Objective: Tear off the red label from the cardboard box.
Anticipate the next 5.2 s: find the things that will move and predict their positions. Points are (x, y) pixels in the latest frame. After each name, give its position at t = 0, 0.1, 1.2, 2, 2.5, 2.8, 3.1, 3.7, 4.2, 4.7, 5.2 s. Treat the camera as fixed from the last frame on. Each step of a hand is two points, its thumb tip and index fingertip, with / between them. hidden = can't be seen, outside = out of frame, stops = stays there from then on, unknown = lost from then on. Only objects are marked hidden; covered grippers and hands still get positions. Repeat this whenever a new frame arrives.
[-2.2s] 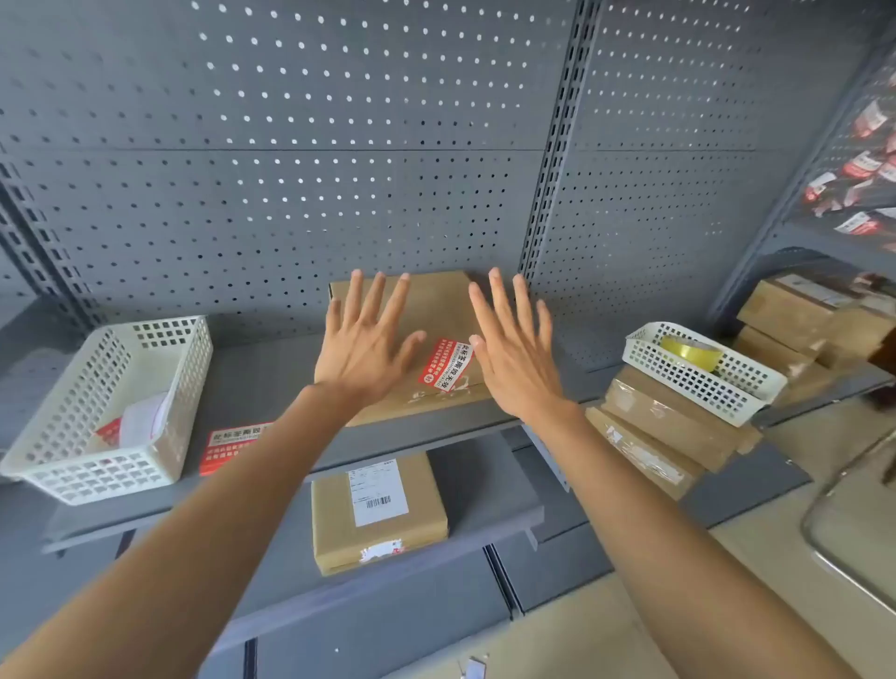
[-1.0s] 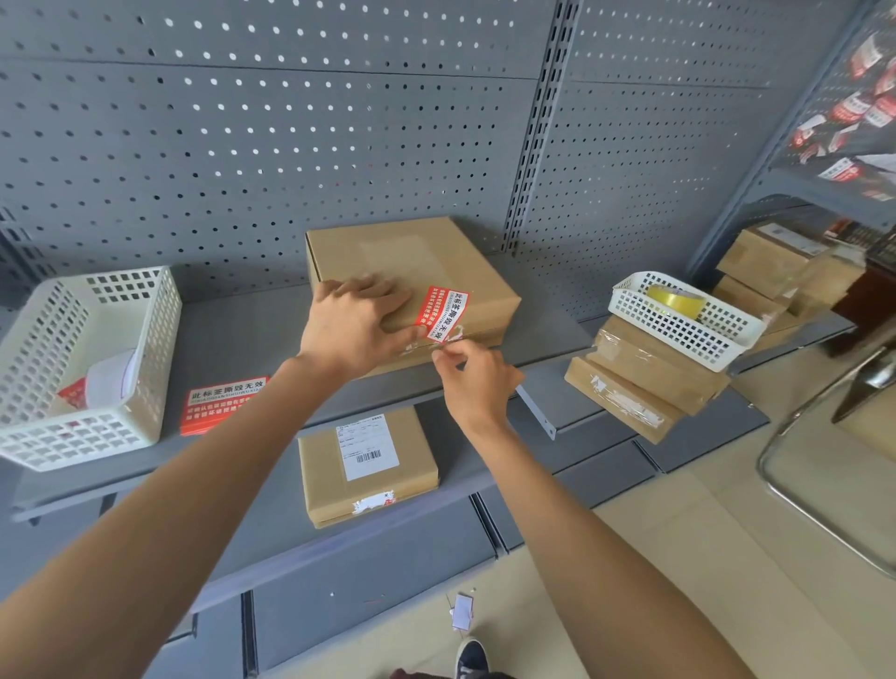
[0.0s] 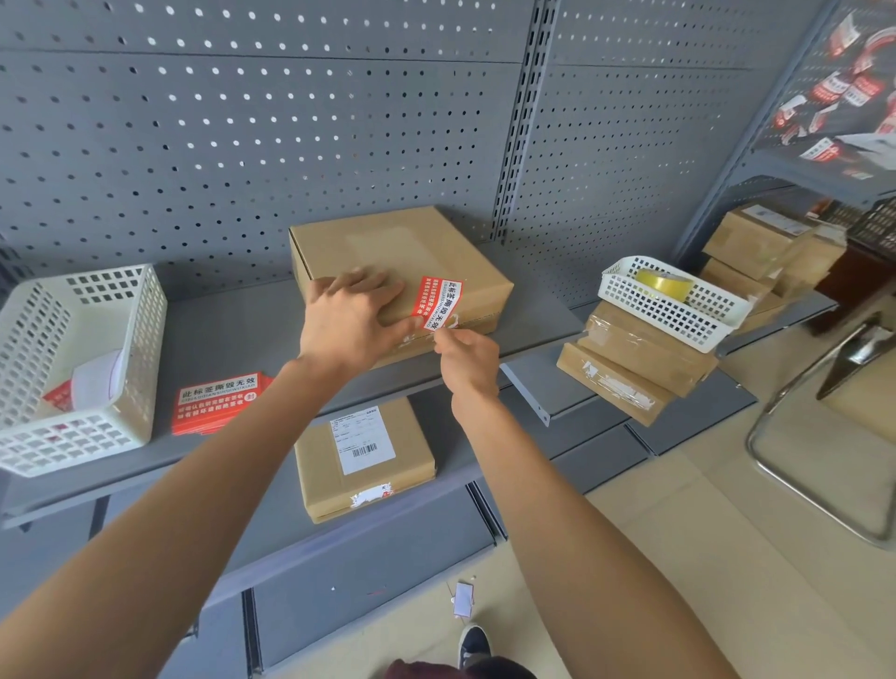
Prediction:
left hand: (418, 322)/(396, 293) (418, 322)/(395, 293) (421, 325)/(397, 299) (425, 305)/(438, 285) (426, 305)/(436, 291) (425, 306)/(434, 288) (427, 306)/(432, 289) (429, 307)/(434, 289) (428, 307)/(434, 290) (426, 307)/(436, 289) (436, 282)/(419, 302)

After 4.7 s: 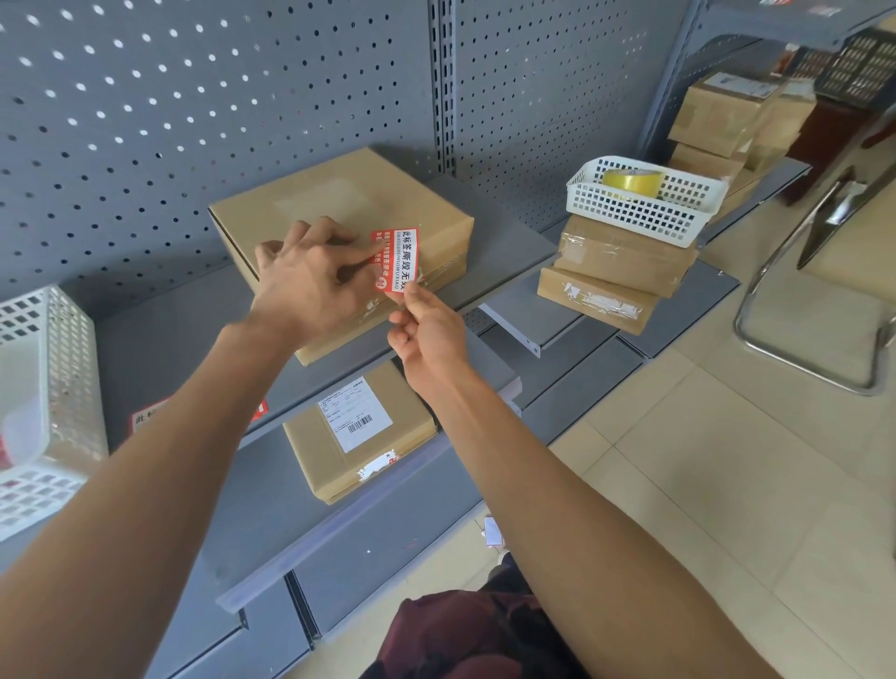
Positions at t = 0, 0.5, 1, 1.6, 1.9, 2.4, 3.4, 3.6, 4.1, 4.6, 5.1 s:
left hand: (377, 265)/(384, 242) (381, 234)/(368, 261) (374, 249)/(377, 257) (363, 253)/(384, 239) (365, 253)/(386, 235) (364, 255)/(391, 236) (356, 250)/(394, 232) (355, 250)/(391, 230) (356, 251)/(393, 237) stops
right hand: (403, 293)/(396, 285) (393, 282)/(392, 283) (395, 283)/(391, 283) (392, 274)/(389, 277) (396, 272)/(393, 275) (396, 272)/(393, 270) (394, 262)/(391, 262) (394, 261)/(391, 261) stops

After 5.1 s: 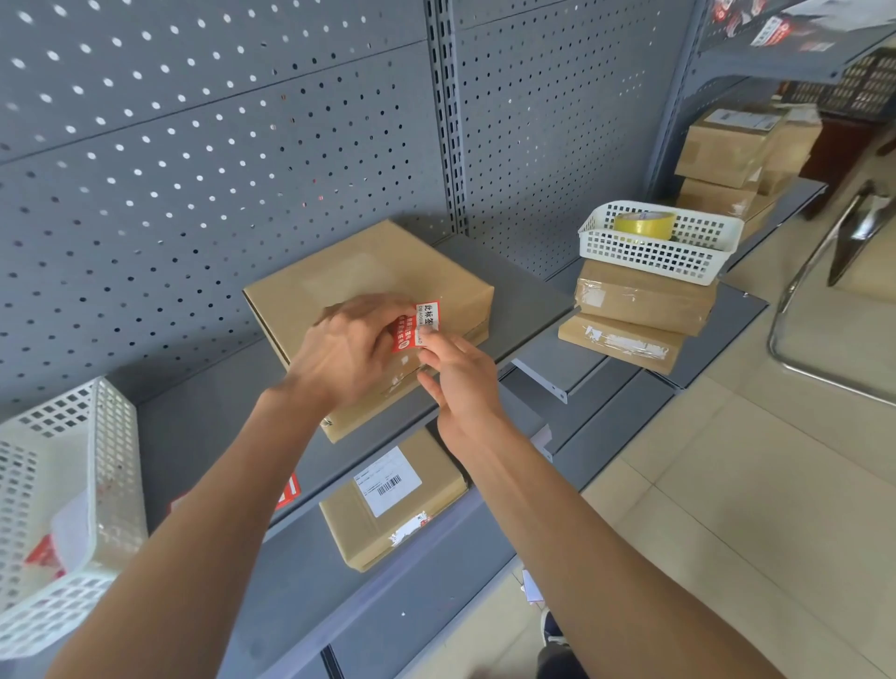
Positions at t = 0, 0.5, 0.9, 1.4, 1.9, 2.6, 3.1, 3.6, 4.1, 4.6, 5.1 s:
red and white label: (416, 329) (416, 327) (416, 326) (422, 318) (416, 319) (412, 317) (416, 316) (414, 314) (414, 312) (413, 311) (410, 305)
left hand: (383, 331)/(410, 311) (389, 338)/(413, 312) (408, 342)/(404, 319) (414, 328)/(400, 324) (410, 328)/(401, 318) (414, 322)/(400, 315) (414, 321)/(398, 320) (412, 323)/(400, 316) (411, 324)/(400, 316) (411, 320)/(395, 317) (411, 308)/(387, 312)
right hand: (418, 331)/(415, 333) (418, 329)/(415, 331) (418, 327)/(416, 328) (451, 343)/(453, 307) (429, 325)/(438, 329) (432, 321)/(437, 323) (428, 321)/(418, 304) (429, 323)/(429, 314) (434, 317)/(440, 324) (434, 315)/(442, 323) (427, 303)/(447, 318)

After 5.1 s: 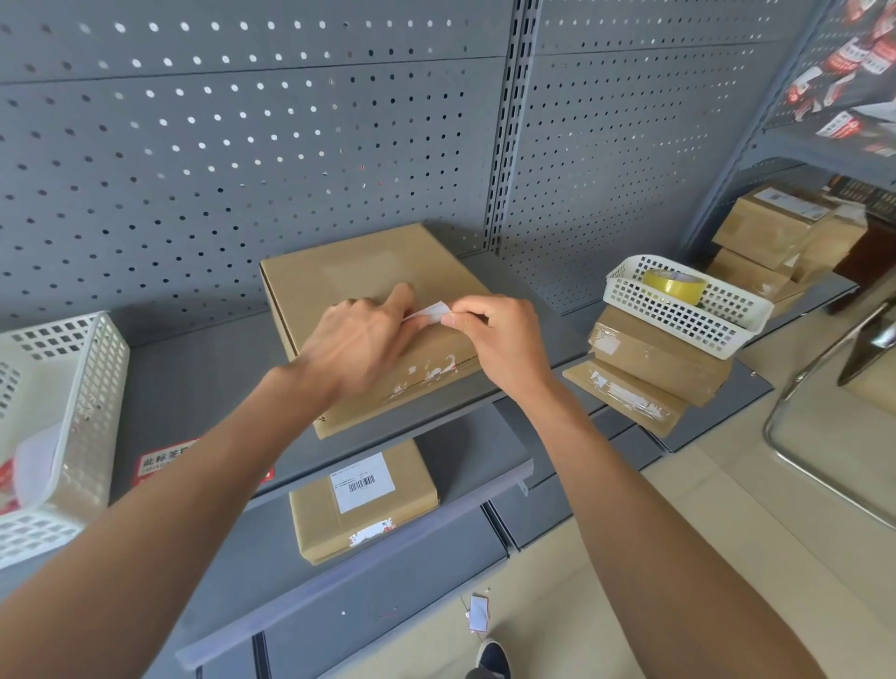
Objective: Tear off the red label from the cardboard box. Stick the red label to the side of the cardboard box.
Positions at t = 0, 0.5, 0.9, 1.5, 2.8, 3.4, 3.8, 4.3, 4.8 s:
red and white label: (428, 314) (431, 304) (429, 294) (429, 278) (492, 301) (480, 309) (464, 356) (465, 386) (454, 390)
left hand: (430, 317)/(404, 315) (428, 303)/(404, 299) (424, 282)/(403, 284) (425, 272)/(395, 276) (485, 314)/(439, 265) (429, 296)/(435, 314) (420, 353)/(425, 366) (430, 394)/(426, 391) (424, 394)/(424, 394)
right hand: (447, 315)/(463, 335) (449, 308)/(471, 332) (450, 295)/(466, 316) (451, 288)/(454, 285) (494, 283)/(494, 305) (508, 300)/(525, 320) (490, 351)/(497, 358) (487, 373)/(486, 375) (474, 375)/(474, 376)

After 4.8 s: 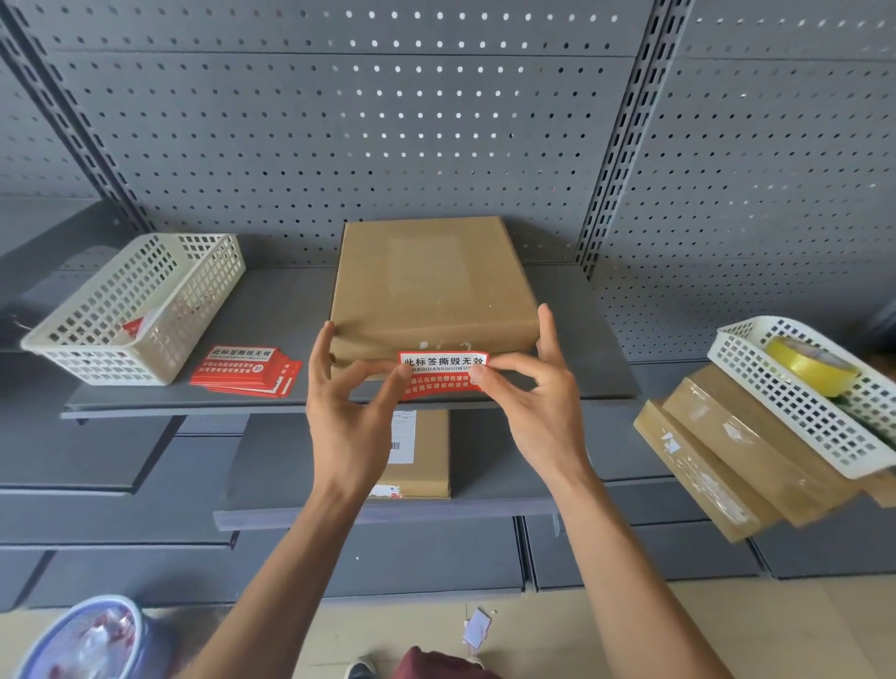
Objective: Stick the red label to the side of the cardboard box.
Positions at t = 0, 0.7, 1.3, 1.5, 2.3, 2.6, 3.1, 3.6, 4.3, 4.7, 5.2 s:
red and white label: (442, 375) (424, 273) (418, 255) (416, 254) (412, 258) (410, 254) (412, 256) (414, 262) (411, 256) (411, 245) (408, 246)
large flat cardboard box: (433, 298) (418, 259) (425, 251) (420, 253) (415, 254) (413, 248) (419, 252) (419, 258) (418, 255) (418, 246) (416, 248)
left hand: (411, 369)/(409, 368) (385, 256)/(386, 262) (384, 236)/(384, 257) (380, 235)/(381, 255) (378, 244)/(375, 253) (378, 237)/(373, 246) (379, 242)/(371, 252) (366, 257)/(348, 242) (394, 211)/(334, 197) (392, 206)/(338, 191) (358, 210)/(344, 192)
right hand: (470, 369)/(470, 370) (453, 274)/(454, 281) (449, 246)/(451, 261) (445, 246)/(453, 265) (439, 248)/(452, 271) (438, 246)/(451, 268) (441, 244)/(459, 257) (455, 253)/(475, 237) (413, 220)/(472, 195) (418, 203)/(465, 190) (451, 204)/(460, 193)

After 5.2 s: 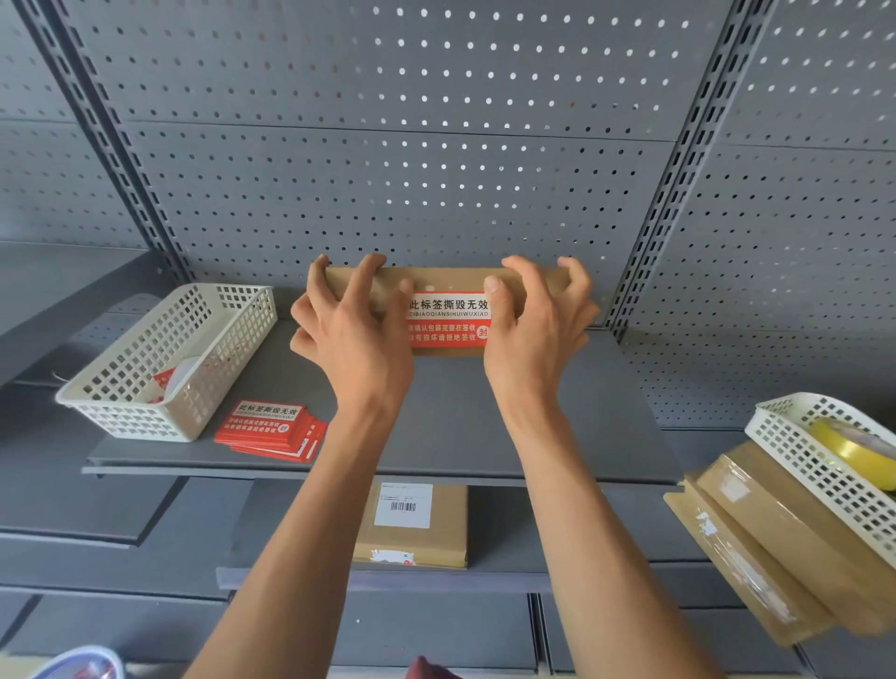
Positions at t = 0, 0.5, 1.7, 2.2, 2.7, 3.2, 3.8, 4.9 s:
red and white label: (448, 319) (457, 311) (478, 336) (472, 330) (475, 337) (470, 328) (473, 344) (469, 354)
large flat cardboard box: (448, 311) (454, 305) (473, 332) (467, 328) (471, 333) (466, 322) (468, 339) (465, 346)
left hand: (401, 283)/(388, 265) (449, 289)/(395, 250) (471, 338)/(416, 265) (432, 329)/(412, 267) (449, 356)/(417, 269) (413, 346)/(406, 264) (440, 358)/(414, 276) (439, 378)/(399, 284)
right hand: (494, 280)/(502, 269) (462, 285)/(521, 250) (494, 324)/(555, 267) (540, 311)/(553, 267) (484, 347)/(546, 267) (551, 346)/(546, 267) (498, 356)/(539, 277) (503, 366)/(544, 286)

